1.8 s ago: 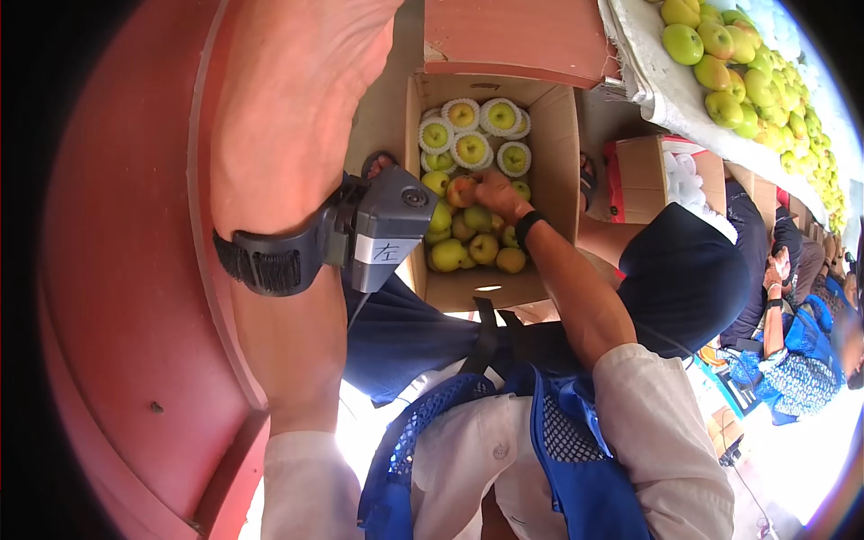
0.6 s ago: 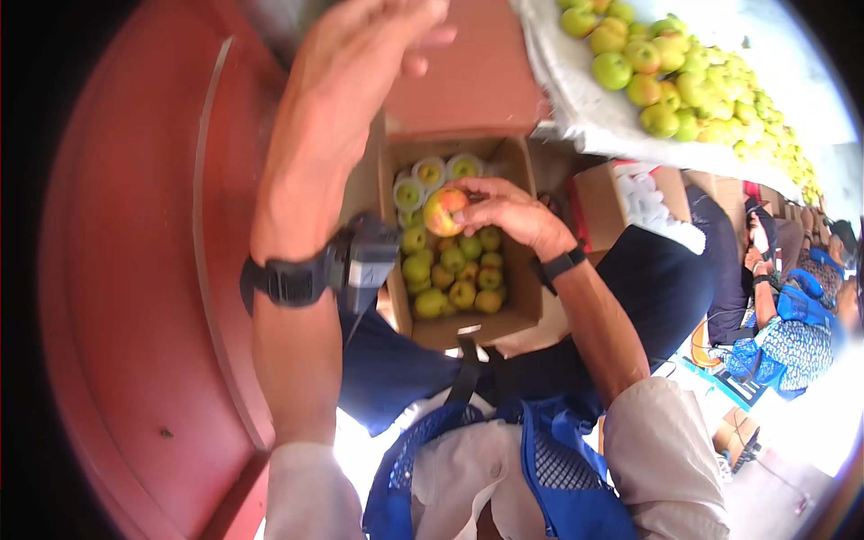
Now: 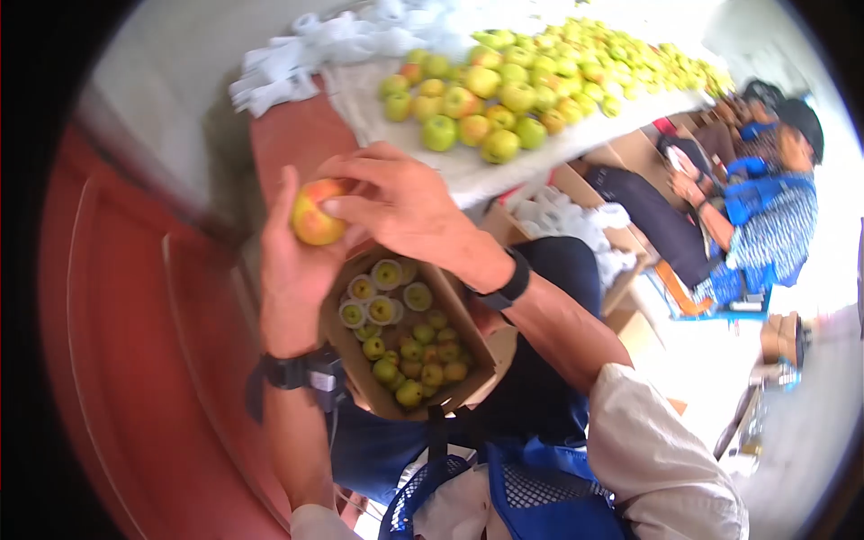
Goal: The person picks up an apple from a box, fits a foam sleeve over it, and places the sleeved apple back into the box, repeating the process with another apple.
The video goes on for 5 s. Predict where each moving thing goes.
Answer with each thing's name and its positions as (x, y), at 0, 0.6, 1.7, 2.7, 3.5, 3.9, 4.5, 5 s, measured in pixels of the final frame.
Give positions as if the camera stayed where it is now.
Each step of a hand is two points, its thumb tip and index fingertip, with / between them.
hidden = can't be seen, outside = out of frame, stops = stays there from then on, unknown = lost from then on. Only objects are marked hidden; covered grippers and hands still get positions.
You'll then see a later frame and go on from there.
red-yellow apple: (319, 212) (331, 206) (339, 208) (322, 233) (329, 248) (320, 232) (340, 243) (336, 249)
white foam net sleeve: hidden hidden (610, 208) (373, 154) (375, 187) (345, 165) (367, 177) (364, 177)
left hand: (286, 169)/(341, 164) (316, 163)/(344, 168) (321, 157)/(346, 169) (308, 180)/(339, 163) (326, 196)/(358, 187) (321, 193)/(334, 183) (356, 206)/(361, 182) (344, 190)/(366, 186)
right hand: (336, 205)/(332, 175) (613, 210)/(606, 208) (624, 218)/(620, 218) (390, 149)/(365, 158) (411, 130)/(376, 151) (422, 142)/(405, 146) (391, 171)/(388, 172) (388, 177)/(388, 173)

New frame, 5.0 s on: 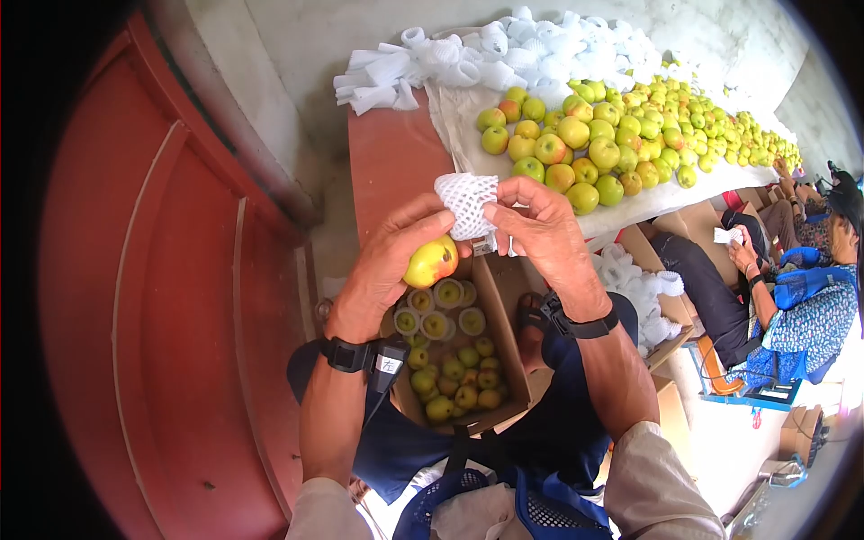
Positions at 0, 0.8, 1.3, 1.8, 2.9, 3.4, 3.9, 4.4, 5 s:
red-yellow apple: (429, 261) (425, 255) (430, 256) (431, 251) (442, 261) (444, 276) (421, 257) (431, 265) (432, 270)
left hand: (450, 213)/(467, 213) (443, 214)/(451, 196) (447, 216)/(447, 212) (458, 242)/(448, 232) (479, 252)/(470, 210) (479, 247)/(480, 226) (423, 194)/(451, 205) (451, 219)/(461, 215) (461, 226)/(470, 211)
right hand: (487, 210)/(487, 206) (484, 215)/(487, 206) (476, 223)/(483, 223) (488, 213)/(484, 211) (512, 196)/(514, 200) (506, 205)/(511, 204) (492, 233)/(500, 223) (497, 213)/(491, 214) (483, 230)/(486, 224)

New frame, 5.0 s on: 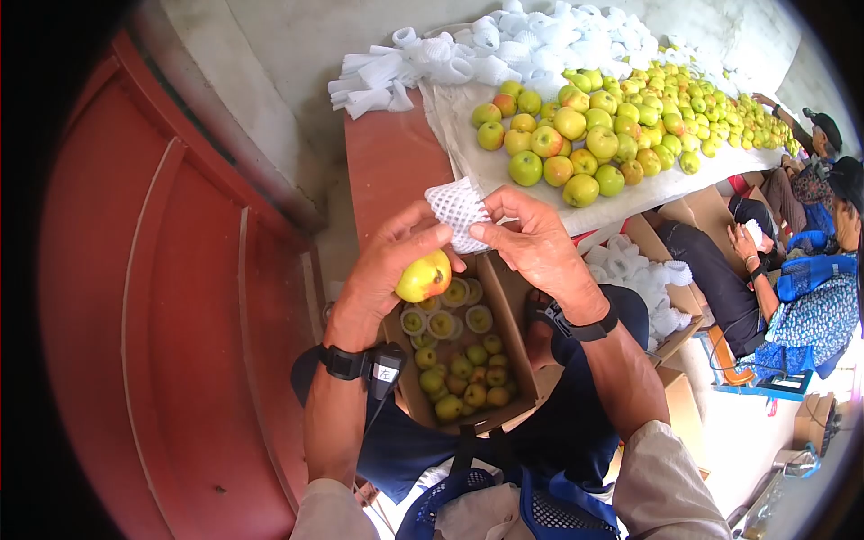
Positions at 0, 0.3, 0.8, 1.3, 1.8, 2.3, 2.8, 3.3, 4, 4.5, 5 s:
red-yellow apple: (423, 274) (423, 274) (421, 274) (406, 254) (383, 221) (385, 221) (402, 201) (393, 212) (413, 227) (405, 238) (405, 238)
white foam net sleeve: (459, 213) (458, 216) (462, 225) (469, 198) (459, 162) (468, 170) (479, 166) (485, 166) (486, 171) (461, 188) (434, 207)
left hand: (448, 229)/(459, 213) (446, 228)/(451, 229) (444, 222)/(454, 223) (404, 194)/(427, 207) (355, 181)/(392, 193) (359, 175)/(399, 191) (428, 216)/(391, 173) (412, 209)/(381, 191) (428, 241)/(408, 213) (430, 188)/(435, 186) (389, 175)/(428, 176)
right hand: (473, 231)/(477, 225) (469, 235)/(471, 227) (476, 228)/(472, 225) (490, 201)/(481, 197) (476, 163)/(481, 161) (492, 172)/(492, 169) (502, 167)/(506, 168) (505, 166)/(513, 166) (506, 169)/(510, 169) (488, 191)/(480, 183) (466, 194)/(454, 187)

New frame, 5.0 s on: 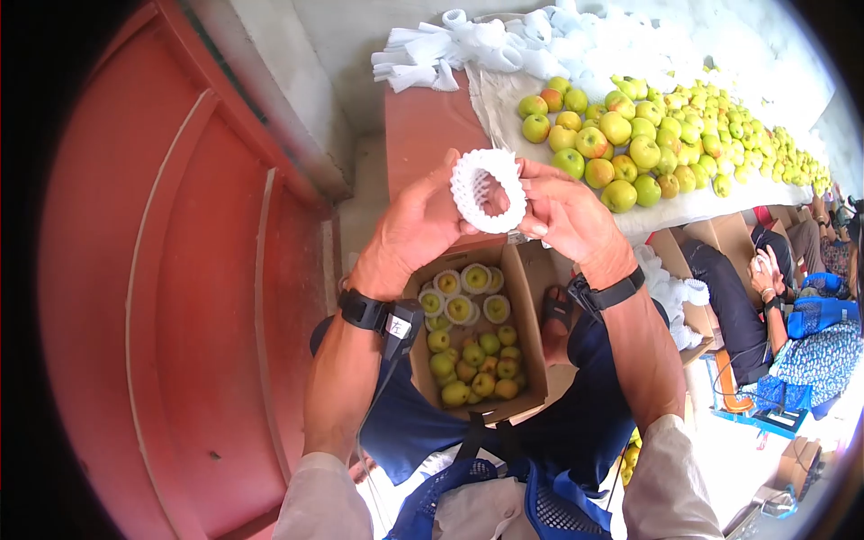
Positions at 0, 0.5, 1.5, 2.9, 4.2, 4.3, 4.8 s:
red-yellow apple: (448, 218) (448, 218) (448, 218) (432, 187) (426, 175) (431, 174) (455, 177)
white foam net sleeve: (489, 190) (481, 180) (441, 204) (438, 195) (436, 183) (440, 183) (459, 186)
left hand: (447, 151)/(484, 159) (442, 161)/(468, 159) (416, 191)/(418, 189) (407, 186)/(421, 189) (422, 171)/(436, 161) (427, 174)/(437, 160) (456, 186)/(456, 168)
right hand: (524, 182)/(512, 173) (511, 175)/(502, 170) (458, 192)/(459, 195) (461, 171)/(457, 174) (466, 151)/(458, 159) (471, 151)/(462, 158) (493, 145)/(486, 147)

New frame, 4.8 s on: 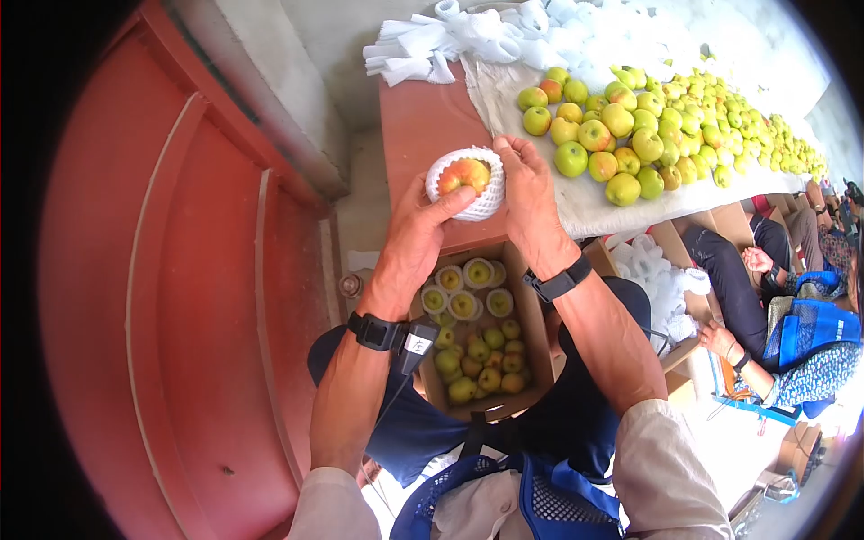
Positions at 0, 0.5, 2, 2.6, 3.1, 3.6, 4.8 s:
red-yellow apple: (464, 180) (473, 188) (481, 191) (490, 187) (476, 183) (460, 196) (473, 262)
white foam net sleeve: (466, 186) (474, 192) (482, 194) (490, 190) (477, 187) (460, 199) (463, 267)
left hand: (465, 188)/(462, 167) (458, 179)/(478, 171) (477, 192)/(491, 181) (483, 194)/(499, 180) (477, 190)/(481, 176) (470, 206)/(460, 188) (465, 251)/(426, 213)
right hand: (500, 143)/(491, 144) (515, 135)/(510, 137) (541, 135)/(514, 145) (552, 124)/(520, 138) (536, 128)/(511, 141) (471, 227)/(483, 164) (466, 285)/(472, 245)

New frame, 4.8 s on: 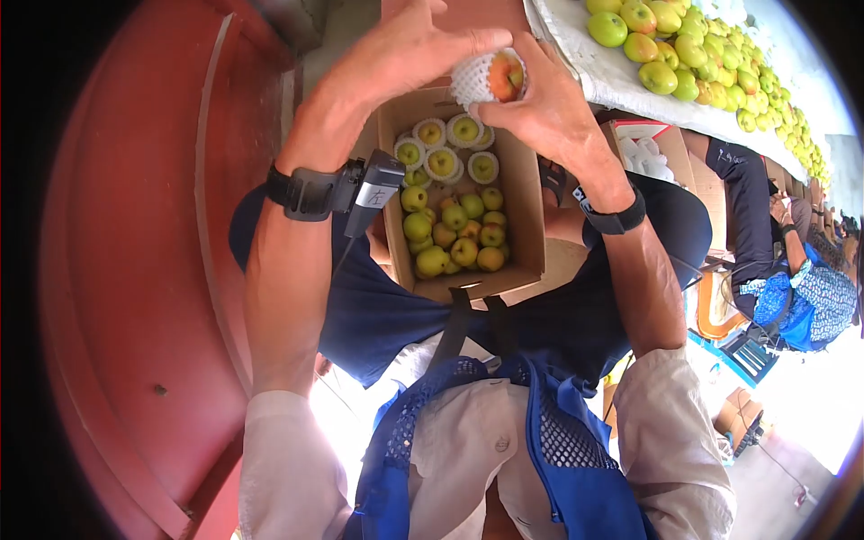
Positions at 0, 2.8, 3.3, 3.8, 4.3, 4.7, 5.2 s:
red-yellow apple: (501, 77) (466, 156) (472, 158) (473, 156) stops
white foam net sleeve: (486, 81) (461, 154) (467, 156) (470, 156) (479, 156) stops
right hand: (487, 105)/(502, 58) (458, 164)/(472, 140) (462, 165)/(485, 143) (472, 153)/(491, 144) (591, 145)/(586, 134) (759, 245)/(756, 235) (673, 294)/(671, 288)

